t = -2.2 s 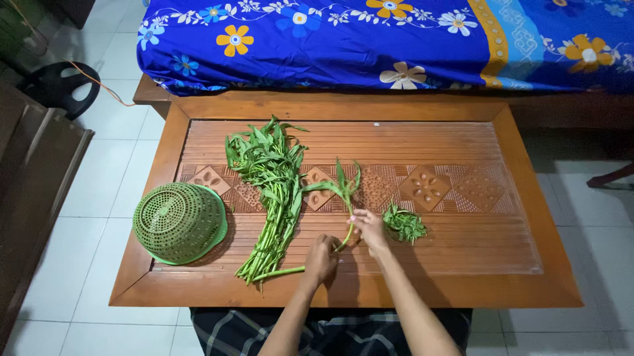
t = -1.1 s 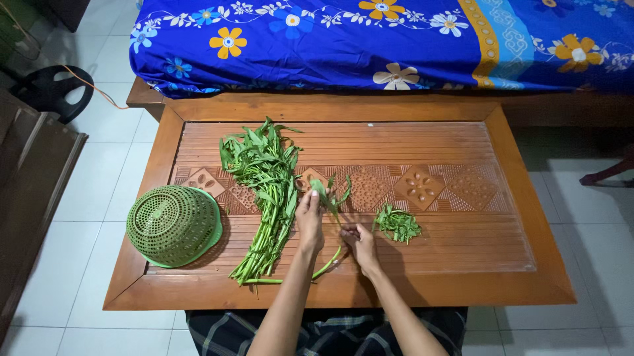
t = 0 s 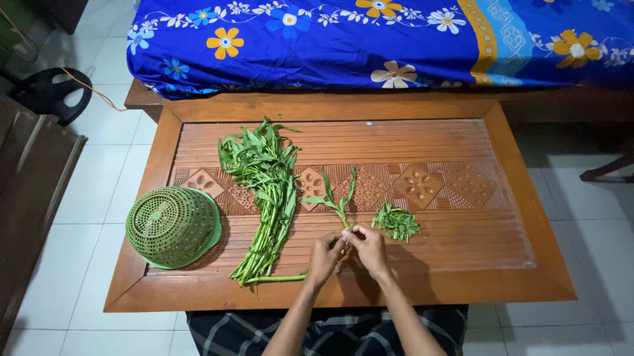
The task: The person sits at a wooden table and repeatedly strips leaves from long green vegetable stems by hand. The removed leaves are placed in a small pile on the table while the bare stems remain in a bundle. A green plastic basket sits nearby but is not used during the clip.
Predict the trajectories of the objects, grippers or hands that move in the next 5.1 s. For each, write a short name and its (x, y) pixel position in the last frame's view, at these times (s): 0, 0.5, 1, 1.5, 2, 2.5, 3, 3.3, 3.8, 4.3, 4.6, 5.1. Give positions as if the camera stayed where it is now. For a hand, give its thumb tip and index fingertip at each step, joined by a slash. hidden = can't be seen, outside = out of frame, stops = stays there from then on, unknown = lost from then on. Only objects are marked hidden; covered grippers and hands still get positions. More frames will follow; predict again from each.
left hand: (344, 240)/(348, 238) (347, 246)/(348, 249) (345, 246)/(350, 247) (347, 246)/(344, 228) (351, 239)/(352, 237) (345, 239)/(347, 238) (340, 241)/(343, 234) (343, 241)/(342, 226) (349, 239)/(349, 237) (344, 243)/(348, 242) (335, 235)/(341, 234) (336, 232)/(342, 231)
right hand: (345, 234)/(345, 236) (350, 238)/(352, 241) (395, 214)/(398, 213) (377, 228)/(377, 225) (354, 235)/(356, 233) (373, 228)/(373, 225) (403, 224)/(403, 221) (376, 221)/(382, 218) (351, 236)/(350, 233) (364, 224)/(365, 223) (394, 217)/(396, 211) (401, 231)/(406, 204)

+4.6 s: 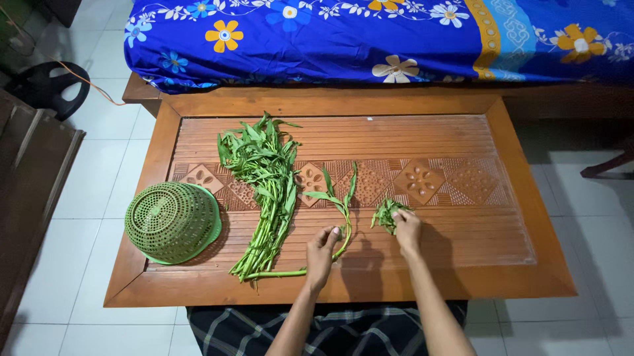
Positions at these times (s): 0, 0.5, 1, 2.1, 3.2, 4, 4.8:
left hand: (335, 230)/(341, 229) (336, 228)/(343, 226) (340, 233)/(345, 222) (345, 245)/(340, 244) (351, 239)/(349, 227) (356, 242)/(354, 239) (357, 245)/(355, 243)
right hand: (395, 212)/(396, 206) (402, 226)/(407, 199) (349, 236)/(347, 231) (358, 237)/(359, 238) (356, 242)/(354, 232) (369, 232)/(367, 232) (363, 243)/(359, 242)

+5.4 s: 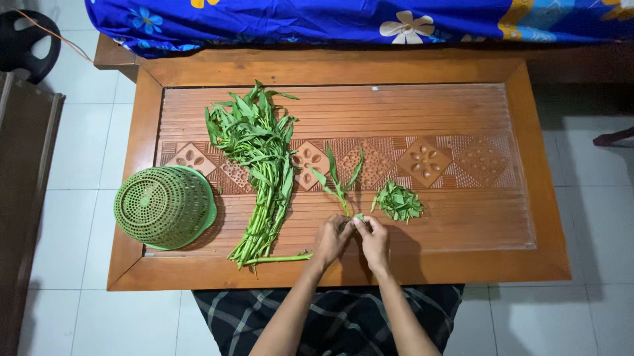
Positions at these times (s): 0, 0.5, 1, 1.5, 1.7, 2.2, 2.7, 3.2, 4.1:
left hand: (353, 223)/(350, 221) (348, 225)/(345, 224) (355, 231)/(356, 216) (353, 219)/(353, 209) (351, 219)/(348, 215) (350, 217)/(349, 214) (351, 218)/(349, 218) (354, 219)/(356, 214) (347, 220)/(348, 211)
right hand: (356, 220)/(356, 220) (363, 216)/(364, 217) (393, 200)/(394, 202) (355, 217)/(352, 214) (357, 217)/(356, 215) (356, 214)/(359, 215) (358, 213)/(364, 212) (389, 200)/(391, 197) (363, 225)/(361, 221)

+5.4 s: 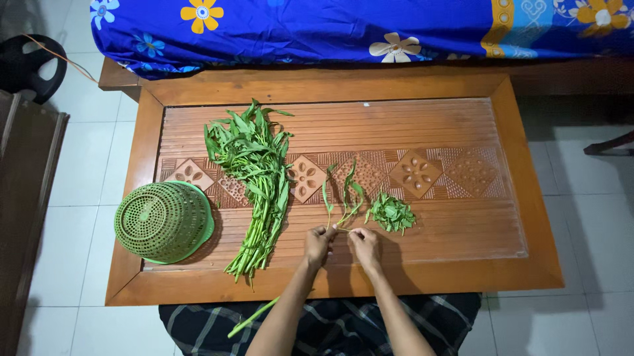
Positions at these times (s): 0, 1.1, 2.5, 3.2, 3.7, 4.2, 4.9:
long green leafy vegetable stem: (333, 227) (334, 226) (332, 229) (334, 226) (333, 221) (328, 214) (326, 207)
left hand: (335, 224)/(336, 236) (336, 225)/(338, 230) (337, 226)/(336, 231) (337, 227)/(335, 232) (334, 223)/(335, 222) (322, 219)/(324, 206) (343, 225)/(345, 225)
right hand: (351, 232)/(351, 231) (363, 234)/(363, 231) (362, 229)/(360, 228) (374, 221)/(376, 215) (370, 233)/(374, 220) (357, 234)/(355, 231) (353, 247)/(351, 240)

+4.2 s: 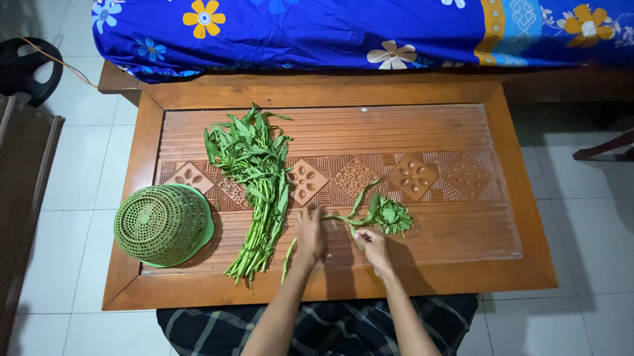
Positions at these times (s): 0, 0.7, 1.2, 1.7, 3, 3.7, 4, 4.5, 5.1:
left hand: (322, 221)/(324, 209) (342, 228)/(344, 228) (351, 236)/(350, 238) (349, 233)/(349, 235) (349, 244)/(345, 242) (345, 238)/(349, 242) (337, 227)/(341, 233) (343, 230)/(343, 231) (339, 233)/(336, 236)
right hand: (356, 236)/(354, 234) (352, 249)/(350, 243) (355, 246)/(353, 246) (352, 246)/(349, 247) (390, 220)/(391, 216) (346, 232)/(343, 233) (347, 235)/(345, 234) (344, 239)/(343, 237) (344, 244)/(342, 244)

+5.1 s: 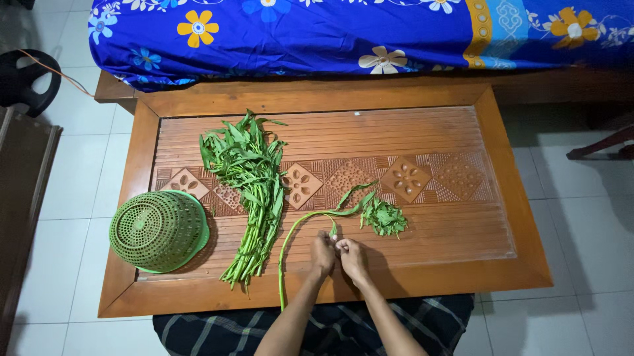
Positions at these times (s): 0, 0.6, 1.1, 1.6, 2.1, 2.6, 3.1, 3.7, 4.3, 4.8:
left hand: (335, 236)/(332, 239) (339, 238)/(335, 237) (339, 236)/(338, 236) (333, 226)/(337, 231) (333, 231)/(335, 233) (334, 230)/(336, 233) (335, 233)/(336, 234) (316, 219)/(309, 205) (322, 219)/(323, 224) (318, 219)/(319, 224)
right hand: (340, 247)/(338, 247) (375, 214)/(377, 209) (339, 232)/(337, 237) (335, 237)/(334, 238) (335, 238)/(336, 242) (335, 240)/(337, 245) (387, 215)/(387, 212) (340, 225)/(340, 227) (357, 224)/(354, 225) (366, 220)/(361, 209)

